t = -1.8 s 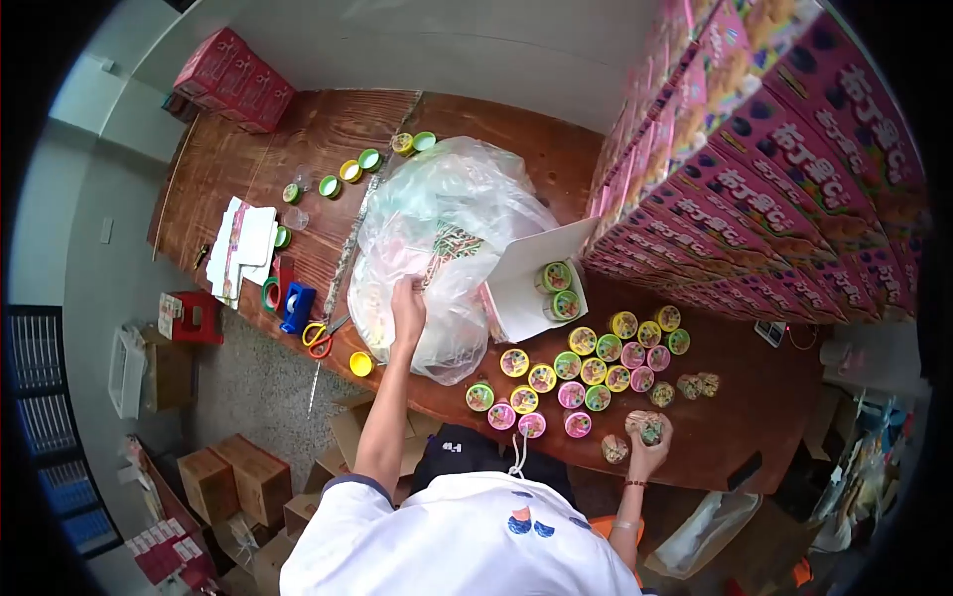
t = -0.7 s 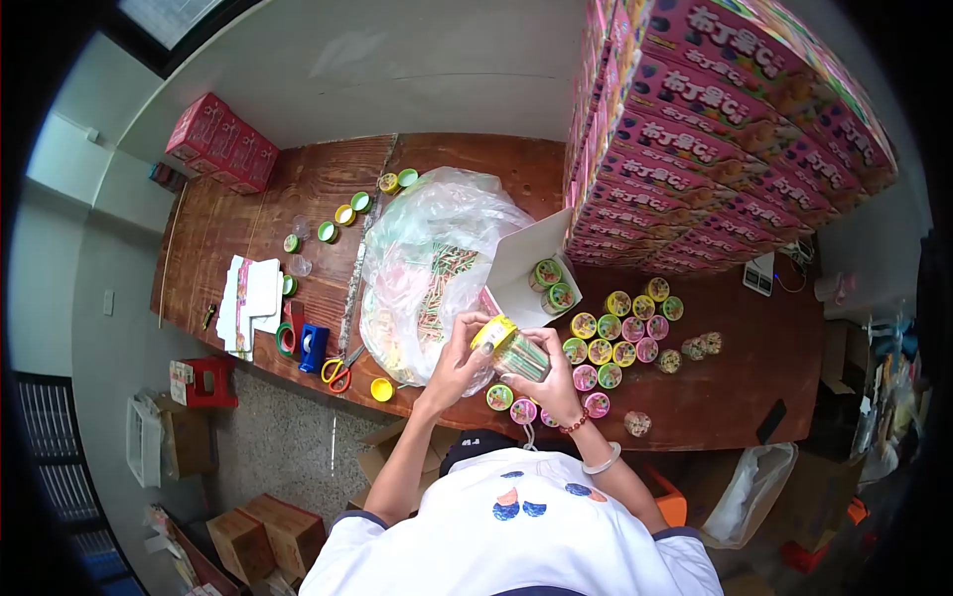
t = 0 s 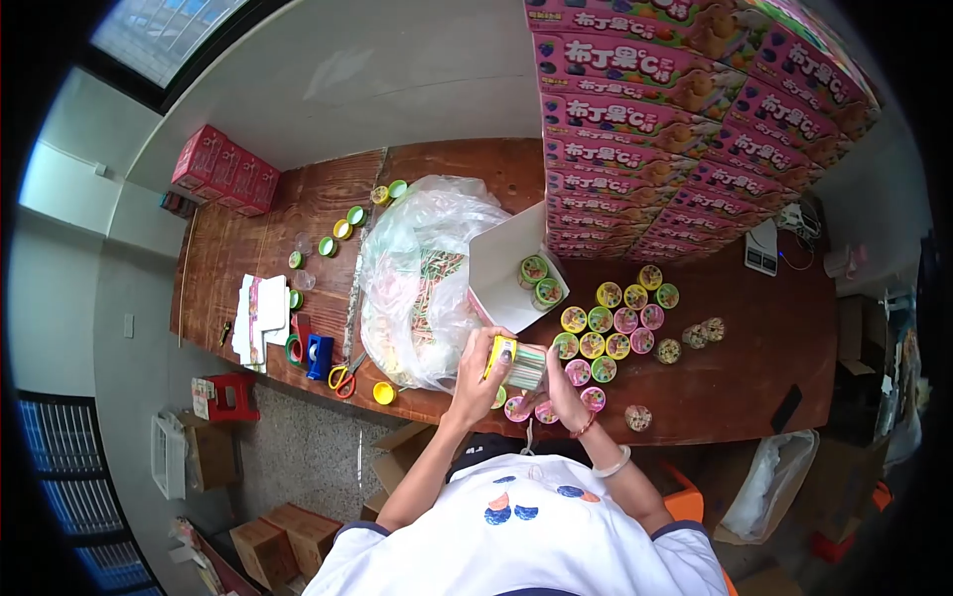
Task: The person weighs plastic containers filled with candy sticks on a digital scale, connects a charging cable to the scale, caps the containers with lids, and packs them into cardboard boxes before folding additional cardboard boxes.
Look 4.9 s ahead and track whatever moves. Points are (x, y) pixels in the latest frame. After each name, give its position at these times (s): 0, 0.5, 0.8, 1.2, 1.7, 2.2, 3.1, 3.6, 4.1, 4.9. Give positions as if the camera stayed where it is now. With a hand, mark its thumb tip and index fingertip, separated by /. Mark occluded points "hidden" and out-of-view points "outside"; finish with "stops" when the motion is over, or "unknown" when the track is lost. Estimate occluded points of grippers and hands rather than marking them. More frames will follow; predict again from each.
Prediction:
clear container of candy sticks: (524, 365) (540, 369) (502, 303) (512, 282) hidden hidden (512, 283) stops
yellow lid: (500, 359) (531, 362) (505, 301) (512, 280) hidden hidden (513, 281) stops
clear container of candy sticks: (669, 350) (669, 350) (669, 350) (642, 335) (593, 307) (513, 265) (523, 370) (548, 364) (542, 429) (523, 303)
yellow lid: (343, 229) (343, 229) (343, 229) (343, 229) (341, 227) (362, 244) (502, 362) (534, 357) (541, 434) (523, 303)
left hand: (509, 352)/(505, 335) (558, 359)/(544, 330) (526, 301)/(511, 284) (492, 273)/(485, 266) (351, 233)/(332, 225) (366, 253)/(351, 231) (511, 362)/(503, 340) (544, 352)/(531, 346) (537, 449)/(551, 420) (531, 358)/(524, 331)
right hand: (545, 354)/(527, 348) (535, 343)/(533, 363) (636, 317)/(645, 317) unknown

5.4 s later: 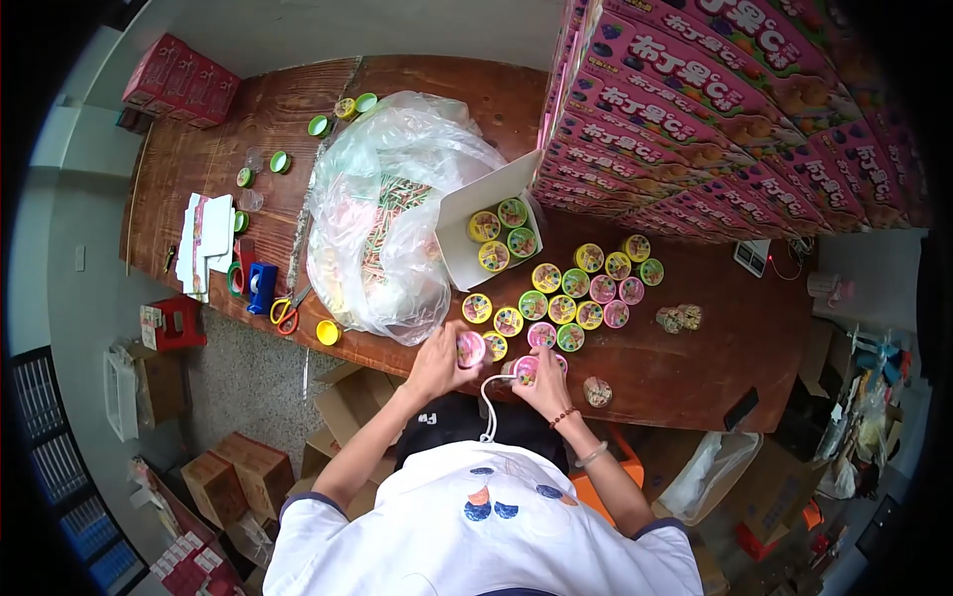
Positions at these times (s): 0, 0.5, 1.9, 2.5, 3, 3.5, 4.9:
clear container of candy sticks: (482, 228) (482, 228) (652, 378) (683, 385) (683, 385) (683, 385) hidden
yellow lid: (484, 226) (484, 226) (652, 378) (683, 385) (683, 385) (683, 385) hidden
clear container of candy sticks: (493, 256) (493, 256) (630, 404) (664, 405) (664, 405) (664, 405) hidden
yellow lid: (493, 256) (493, 256) (629, 404) (664, 405) (664, 405) (664, 405) hidden
pink-lidded candy container: (469, 349) (453, 240) (625, 363) (673, 373) (673, 373) (673, 373) hidden
pink-lidded candy container: (527, 371) (469, 273) (604, 393) (673, 399) (673, 399) (673, 399) hidden
pink printed candy box: (490, 237) (489, 235) (632, 383) (665, 389) (669, 391) (674, 393) (676, 397)
clear container of candy sticks: (597, 392) (597, 392) hidden hidden (613, 354) stops
left hand: (473, 362)/(464, 328) (447, 255)/(440, 232) (616, 358)/(601, 357) (659, 386)/(663, 362) (628, 372)/(637, 348) (672, 395)/(675, 365) (645, 403)/(651, 401)
right hand: (517, 376)/(532, 349) (458, 280)/(476, 251) (670, 420)/(665, 424) (689, 422)/(687, 426) (696, 409)/(711, 401) (682, 404)/(706, 400) (687, 432)/(696, 430)

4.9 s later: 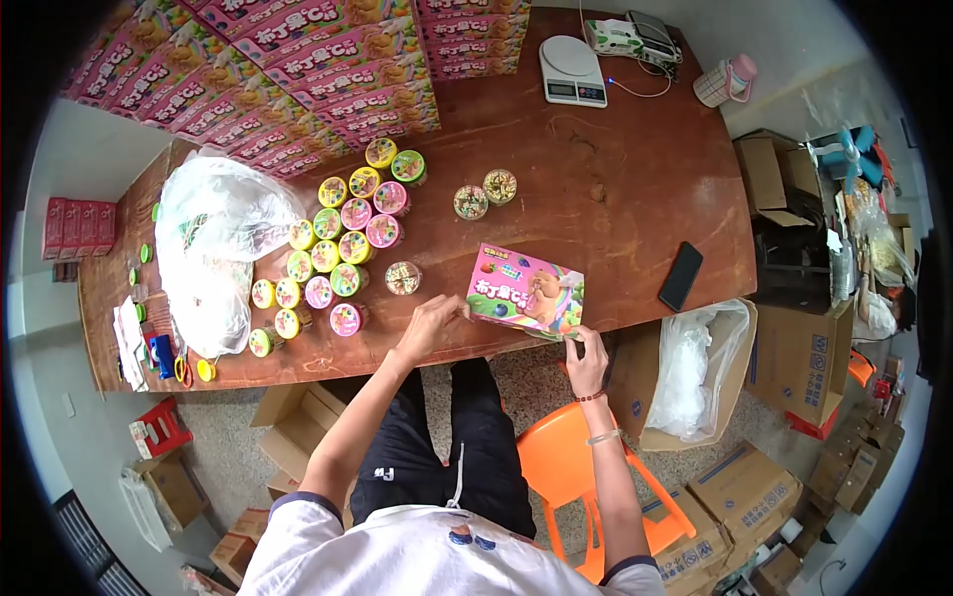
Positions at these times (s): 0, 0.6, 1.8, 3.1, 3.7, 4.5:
pink printed candy box: (526, 294) (525, 293) (525, 289) (484, 119) stops
left hand: (459, 317)/(462, 311) (460, 319)/(461, 313) (480, 319)/(505, 294) (368, 243)/(363, 221) (319, 449)/(315, 440) (291, 466)/(293, 462)
right hand: (569, 336)/(576, 327) (564, 340)/(573, 335) (538, 337)/(539, 307) (508, 153)/(535, 117) (178, 294)/(193, 291) unknown

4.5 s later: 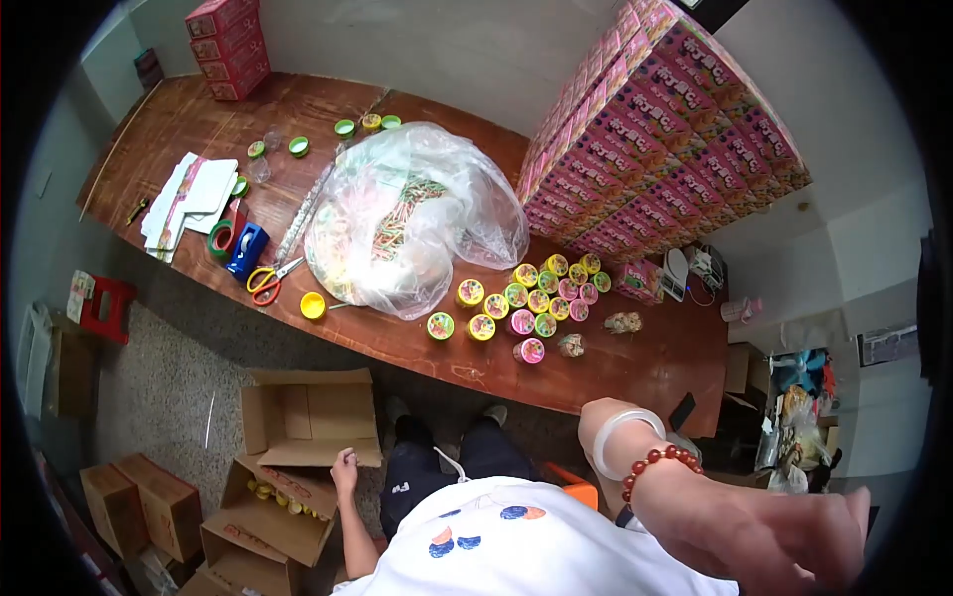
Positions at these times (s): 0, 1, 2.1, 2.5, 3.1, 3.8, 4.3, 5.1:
pink and white folding carton: hidden hidden hidden (175, 205) (177, 193) (172, 154) (206, 91) (334, 172)
pink and white folding carton: hidden hidden hidden hidden hidden (143, 163) (176, 92) (290, 143)
left hand: (351, 452)/(352, 448) (393, 522)/(396, 521) (326, 518)/(328, 515) (273, 466)/(274, 464) (255, 424)/(256, 422) (164, 178)/(159, 191) (141, 191)/(147, 190) (288, 216)/(331, 198)
right hand: (818, 533)/(693, 547) (405, 422)/(401, 409) (192, 299)/(193, 293) (161, 251)/(161, 226) (157, 216)/(157, 210) (172, 147)/(166, 137) (220, 59)/(218, 57) (303, 203)/(301, 177)

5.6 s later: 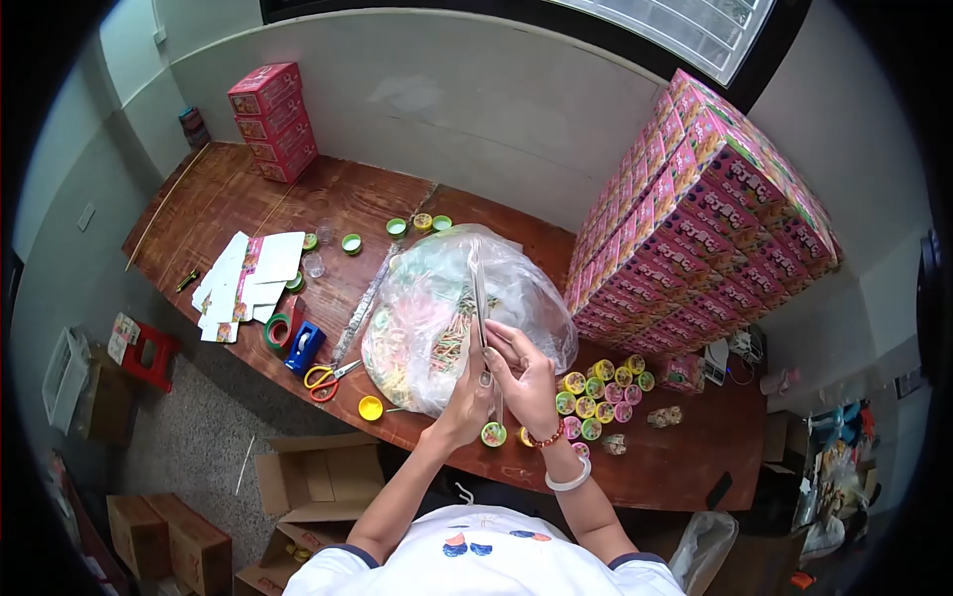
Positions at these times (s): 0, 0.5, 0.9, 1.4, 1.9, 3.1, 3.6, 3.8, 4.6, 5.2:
pink and white folding carton: (479, 320) (519, 266) (513, 259) (516, 278) (586, 293) (578, 351) (602, 381) (607, 380) (586, 470) (526, 486)
pink and white folding carton: (475, 320) (497, 288) (493, 281) (497, 292) (453, 300) (444, 313) stops
left hand: (489, 377)/(474, 324) (519, 317)/(506, 286) (481, 299)/(477, 276) (496, 275)/(492, 260) (401, 252)/(407, 251) (531, 267)/(523, 256) (605, 338)/(608, 330) (608, 316)/(604, 316) (602, 433)/(600, 435) (517, 431)/(527, 426)
right hand: (484, 353)/(490, 322) (517, 305)/(523, 277) (510, 283)/(517, 257) (525, 300)/(531, 279) (608, 293)/(613, 273) (654, 346)/(629, 322) (660, 351)/(642, 332) (681, 344)/(671, 330) (632, 505)/(645, 500) (552, 501)/(555, 500)

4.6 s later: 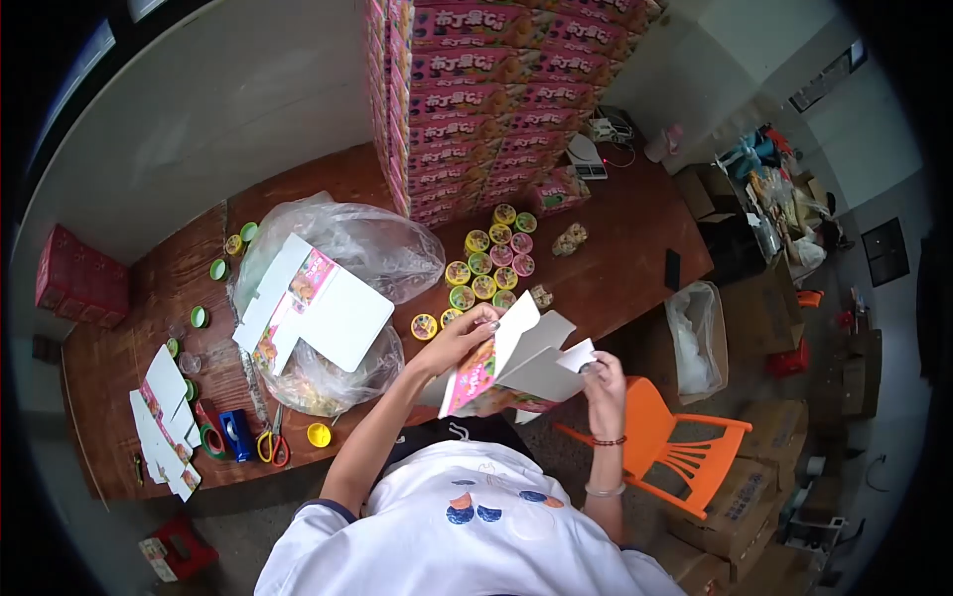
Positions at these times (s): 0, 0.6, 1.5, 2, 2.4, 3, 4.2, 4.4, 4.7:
pink and white folding carton: (514, 362) (484, 404) (471, 398) (470, 381) (462, 396) (461, 407) (463, 410) (477, 414) (521, 396)
left hand: (495, 326)/(496, 327) (418, 380)/(427, 364) (441, 423)/(436, 431) (440, 412)/(418, 395) (443, 408)/(421, 390) (414, 409)/(417, 398) (447, 417)/(424, 393) (460, 412)/(436, 392) (538, 417)/(505, 373)
right hand: (583, 367)/(593, 352) (512, 403)/(516, 397) (506, 387)/(516, 372) (498, 383)/(522, 355) (484, 396)/(479, 379) (483, 383)/(474, 374) (481, 394)/(490, 365) (504, 385)/(498, 377) (565, 386)/(542, 377)

